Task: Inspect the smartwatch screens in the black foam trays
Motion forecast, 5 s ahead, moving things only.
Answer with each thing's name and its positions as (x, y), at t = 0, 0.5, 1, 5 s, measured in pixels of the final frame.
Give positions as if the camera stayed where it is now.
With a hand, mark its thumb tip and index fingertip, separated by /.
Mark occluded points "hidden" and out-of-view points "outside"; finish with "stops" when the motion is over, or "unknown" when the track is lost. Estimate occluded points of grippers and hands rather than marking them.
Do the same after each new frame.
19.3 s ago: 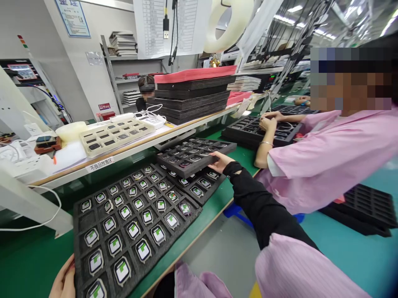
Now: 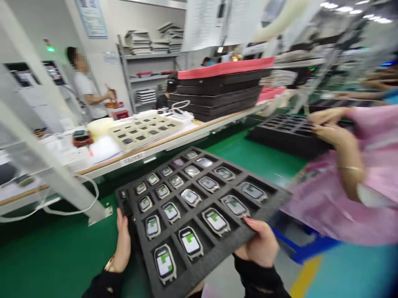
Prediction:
black foam tray of smartwatches: (196, 207) (172, 246) outside outside
left hand: (122, 217)/(117, 208) outside/(84, 293) unknown

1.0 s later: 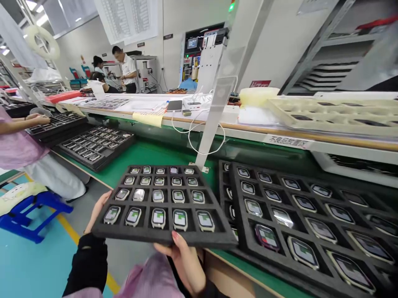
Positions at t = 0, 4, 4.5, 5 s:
black foam tray of smartwatches: (160, 200) (145, 167) stops

